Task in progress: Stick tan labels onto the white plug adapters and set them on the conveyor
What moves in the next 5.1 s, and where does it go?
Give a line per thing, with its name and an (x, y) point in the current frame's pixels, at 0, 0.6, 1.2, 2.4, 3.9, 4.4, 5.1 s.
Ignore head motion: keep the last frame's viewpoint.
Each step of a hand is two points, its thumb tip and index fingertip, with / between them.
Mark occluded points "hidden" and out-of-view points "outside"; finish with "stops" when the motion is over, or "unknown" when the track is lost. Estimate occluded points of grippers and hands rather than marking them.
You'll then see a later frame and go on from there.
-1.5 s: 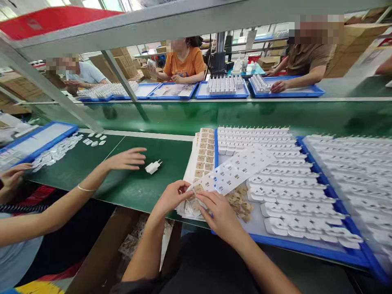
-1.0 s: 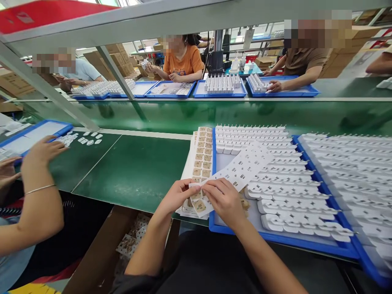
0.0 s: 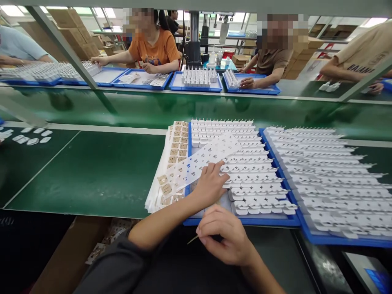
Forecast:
white plug adapter: hidden (193, 190) (185, 189) (183, 192) (182, 188) (185, 191) (187, 194)
tan label: (193, 239) (189, 218) (193, 203) (191, 197) (191, 195) (192, 200) (194, 202)
left hand: (224, 189)/(228, 179) (185, 192)/(187, 181) (187, 201)/(192, 183) (190, 203)/(188, 185) (189, 200)/(184, 192) (191, 201)/(188, 196) (193, 203)/(190, 198)
right hand: (202, 234)/(200, 240) (198, 211)/(196, 210) (198, 195)/(197, 195) (197, 190)/(197, 189) (189, 192)/(186, 183) (194, 192)/(190, 188) (199, 192)/(191, 192)

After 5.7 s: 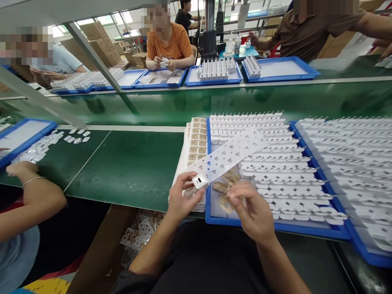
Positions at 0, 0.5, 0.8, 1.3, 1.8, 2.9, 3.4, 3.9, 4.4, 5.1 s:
white label backing strip: (225, 156) (225, 156) (225, 156) (221, 159) (221, 161) (224, 167) (226, 163) stops
white plug adapter: (199, 181) (135, 161) (127, 162) (121, 163) (121, 163) hidden hidden hidden hidden hidden
white plug adapter: hidden hidden hidden hidden hidden hidden hidden (216, 175) (207, 190) (206, 190)
tan label: (224, 197) (217, 186) hidden hidden hidden hidden hidden hidden hidden hidden
tan label: hidden hidden hidden hidden hidden (206, 194) (211, 207) (218, 222) (202, 223) (215, 196)
left hand: (201, 189)/(195, 175) (139, 164)/(129, 161) (130, 165)/(119, 161) (180, 170)/(181, 172) (190, 176)/(191, 177) (183, 164)/(184, 164) (251, 180)/(251, 169) (217, 179)/(210, 165) (207, 203)/(205, 182) (208, 199)/(205, 181)
right hand: (232, 197)/(228, 198) (222, 188)/(217, 184) (216, 187)/(210, 184) (199, 195)/(190, 193) (197, 185)/(188, 179) (212, 200)/(208, 203) (217, 217)/(214, 222) (226, 214)/(224, 222) (211, 214)/(210, 220) (221, 188)/(221, 186)

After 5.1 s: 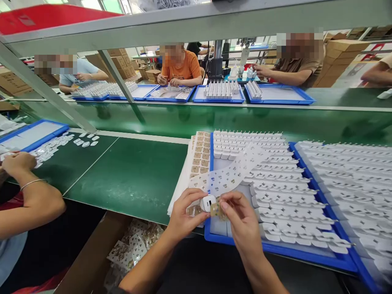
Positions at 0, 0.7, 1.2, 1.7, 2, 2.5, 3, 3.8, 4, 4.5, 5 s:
white plug adapter: (208, 203) (210, 206) (210, 207) (210, 208) (209, 206) (210, 203) (212, 207) (212, 210) (212, 209) (165, 170) (139, 170)
tan label: (216, 210) (211, 208) (210, 208) (210, 209) (210, 208) (215, 208) (214, 214) (214, 213) (213, 211) (229, 200) hidden
left hand: (209, 213)/(207, 195) (210, 215)/(209, 197) (211, 215)/(210, 198) (211, 214)/(209, 199) (211, 214)/(204, 201) (213, 213)/(210, 204) (215, 215)/(213, 208) (215, 220)/(211, 206) (214, 217)/(210, 203) (166, 176)/(160, 168) (147, 172)/(141, 165)
right hand: (223, 203)/(223, 200) (220, 200)/(220, 197) (216, 202)/(219, 197) (214, 204)/(218, 194) (211, 207)/(208, 195) (209, 207)/(213, 200) (216, 205)/(214, 203) (220, 204)/(215, 200) (220, 205)/(216, 205) (236, 201)/(230, 197) (217, 199)/(211, 194)

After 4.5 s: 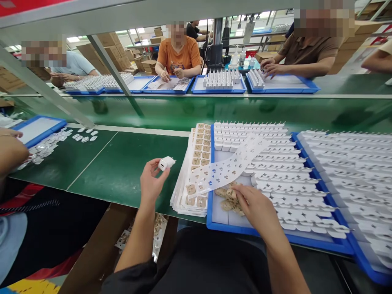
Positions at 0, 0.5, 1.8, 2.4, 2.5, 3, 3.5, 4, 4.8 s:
white label backing strip: (228, 171) (228, 171) (225, 168) (176, 158) (166, 161) hidden hidden hidden hidden
white plug adapter: (166, 163) (140, 164) hidden hidden hidden hidden hidden hidden hidden
white plug adapter: hidden hidden hidden hidden hidden hidden hidden (244, 176) (221, 187)
tan label: hidden hidden hidden (215, 193) (215, 193) (208, 199) (218, 221) (238, 238) (235, 235)
left hand: (168, 168)/(161, 161) (149, 165)/(142, 158) (192, 180)/(192, 172) (130, 170)/(127, 170) (120, 173)/(117, 174) unknown
right hand: (238, 191)/(232, 188) (219, 190)/(213, 185) (205, 193)/(198, 193) (222, 195)/(218, 194) (222, 196)/(218, 195) (215, 204)/(212, 199) (225, 215)/(222, 218) (246, 236)/(240, 234) (243, 231)/(239, 231)

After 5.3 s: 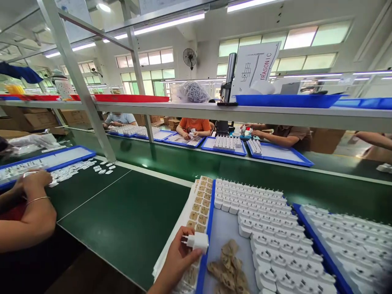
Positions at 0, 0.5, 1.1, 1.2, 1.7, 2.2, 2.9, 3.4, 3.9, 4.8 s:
white plug adapter: (198, 242) (197, 243) (205, 254) (207, 253) (209, 262) (208, 261) (206, 261) (206, 261) (208, 257) (210, 260)
tan label: hidden hidden (205, 288) (208, 289) (212, 266) (209, 265) (207, 265) (207, 264) (208, 262) (210, 267)
left hand: (201, 251)/(193, 241) (198, 254)/(197, 236) (203, 270)/(206, 245) (208, 274)/(210, 246) (218, 284)/(216, 251) (218, 282)/(215, 251) (216, 276)/(214, 251) (212, 271)/(214, 251) (210, 266)/(212, 246) (211, 267)/(213, 251)

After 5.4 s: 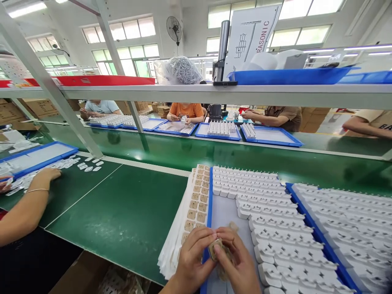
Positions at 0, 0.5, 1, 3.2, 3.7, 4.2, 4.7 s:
white plug adapter: (215, 247) (216, 252) (177, 211) (117, 185) (117, 185) hidden hidden
tan label: (215, 250) (217, 252) (225, 231) hidden hidden hidden hidden
left hand: (218, 251)/(220, 238) (218, 255)/(220, 238) (178, 214)/(176, 203) (166, 171)/(163, 162) (150, 176)/(149, 172) (177, 173)/(178, 170) (176, 173)/(178, 170)
right hand: (218, 246)/(216, 239) (225, 246)/(220, 244) (228, 240)/(224, 230) unknown

